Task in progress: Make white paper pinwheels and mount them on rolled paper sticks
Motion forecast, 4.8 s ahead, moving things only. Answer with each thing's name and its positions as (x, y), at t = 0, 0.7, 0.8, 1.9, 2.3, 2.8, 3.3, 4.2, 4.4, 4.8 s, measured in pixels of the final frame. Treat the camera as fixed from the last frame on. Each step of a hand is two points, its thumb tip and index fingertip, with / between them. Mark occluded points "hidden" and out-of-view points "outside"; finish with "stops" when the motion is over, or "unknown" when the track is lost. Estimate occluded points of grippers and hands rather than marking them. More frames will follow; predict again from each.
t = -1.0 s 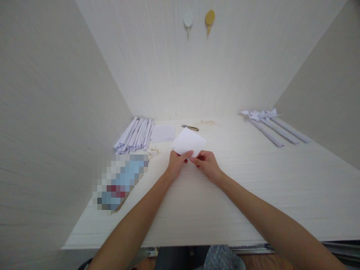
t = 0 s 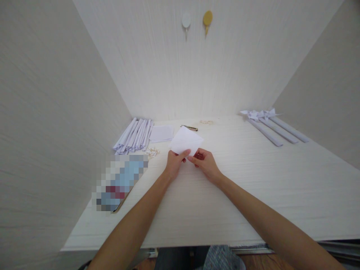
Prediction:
left hand: (191, 150)/(187, 151) (183, 146)/(180, 147) (184, 146)/(181, 148) (189, 148)/(186, 148) (188, 149)/(186, 148) (187, 149)/(184, 147) (187, 148)/(183, 147) (189, 149)/(186, 147) stops
right hand: (187, 157)/(191, 158) (190, 154)/(197, 159) (192, 152)/(198, 156) (191, 153)/(193, 160) (190, 156)/(192, 161) (187, 160)/(191, 161) (188, 161)/(190, 161) (186, 160)/(192, 164) (186, 161)/(193, 164) (192, 150)/(196, 157)

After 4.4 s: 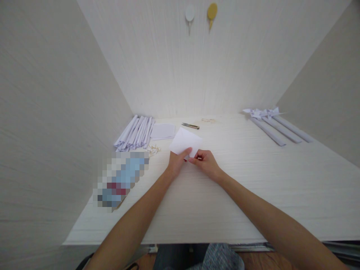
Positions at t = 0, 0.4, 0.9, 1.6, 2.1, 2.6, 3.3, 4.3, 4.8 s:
left hand: (192, 148)/(189, 144) (191, 147)/(188, 143) (195, 151)/(192, 144) (188, 145)/(187, 143) (187, 144)/(185, 141) (189, 146)/(188, 147) (192, 149)/(191, 151) (189, 147)/(187, 148) (192, 149)/(191, 151)
right hand: (187, 159)/(195, 162) (193, 148)/(198, 156) (204, 142)/(209, 150) (202, 143)/(205, 150) (192, 156)/(189, 153) (194, 150)/(195, 152) (195, 148)/(197, 152) (197, 148)/(205, 139) (193, 150)/(193, 148)

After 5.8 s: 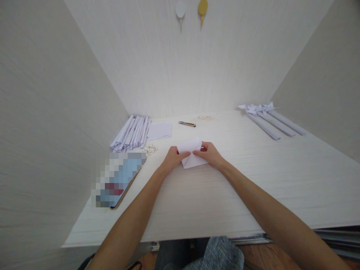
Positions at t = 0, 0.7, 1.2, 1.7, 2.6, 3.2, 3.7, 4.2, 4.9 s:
white paper square pinwheel: (191, 152) (184, 144) (187, 143) (188, 144) (188, 144) (188, 144) (191, 153) (191, 156) (184, 145)
left hand: (191, 153)/(191, 153) (184, 144)/(184, 143) (186, 145)/(186, 148) (187, 146)/(186, 149) (188, 148)/(186, 147) (190, 147)/(188, 147) (190, 151)/(191, 151) (192, 155)/(192, 154) (184, 144)/(183, 142)
right hand: (192, 153)/(190, 148) (189, 156)/(189, 151) (190, 147)/(191, 150) (190, 147)/(193, 150) (189, 147)/(192, 151) (190, 146)/(195, 145) (191, 153)/(194, 149) (192, 157)/(192, 152) (189, 153)/(186, 153)

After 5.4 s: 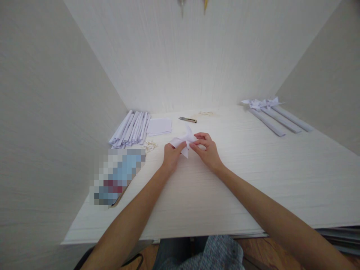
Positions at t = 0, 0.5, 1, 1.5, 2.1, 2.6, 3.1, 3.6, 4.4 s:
white paper square pinwheel: (187, 141) (189, 142) (189, 142) (189, 141) (191, 141) (194, 145) (193, 152) (185, 142) (189, 142)
left hand: (187, 142)/(187, 141) (188, 143)/(188, 142) (189, 143)/(188, 145) (189, 144)/(186, 146) (190, 144)/(188, 143) (190, 145)/(190, 144) (194, 153)/(191, 154) (184, 141)/(182, 144) (189, 143)/(188, 144)
right hand: (190, 144)/(190, 146) (191, 143)/(191, 146) (191, 144)/(192, 147) (191, 143)/(192, 147) (192, 143)/(200, 137) (196, 145)/(201, 133) (194, 152)/(197, 135) (191, 152)/(188, 150) (190, 145)/(190, 148)

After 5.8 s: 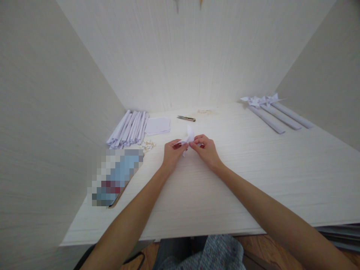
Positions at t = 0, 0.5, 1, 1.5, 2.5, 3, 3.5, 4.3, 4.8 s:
right hand: (189, 143)/(191, 148) (191, 145)/(199, 140) (190, 145)/(200, 138) stops

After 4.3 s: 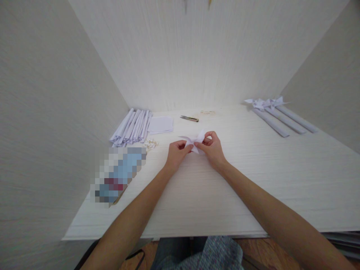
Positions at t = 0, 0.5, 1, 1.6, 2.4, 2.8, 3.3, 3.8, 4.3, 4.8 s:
white paper square pinwheel: (193, 143) (193, 142) (198, 147) (195, 162) (187, 167) (187, 164) (180, 135) (185, 138) (190, 138) (191, 139)
small wooden pin: hidden hidden hidden hidden (150, 146) (151, 141) (189, 132) (195, 139) stops
left hand: (193, 145)/(193, 146) (193, 145)/(193, 148) (195, 149)/(193, 148) (190, 162)/(191, 159) (179, 167)/(184, 162) (181, 165)/(184, 160) (178, 137)/(177, 137) (183, 139)/(183, 143) (187, 142)/(188, 143) (188, 142)/(188, 143)
right hand: (194, 143)/(206, 137) (194, 144)/(204, 137) (201, 138)/(205, 137) (169, 142)/(172, 142) (152, 150)/(151, 151) (150, 142)/(153, 142) (189, 130)/(192, 129) (198, 138)/(194, 142) (195, 141)/(193, 144) (194, 141)/(194, 145)

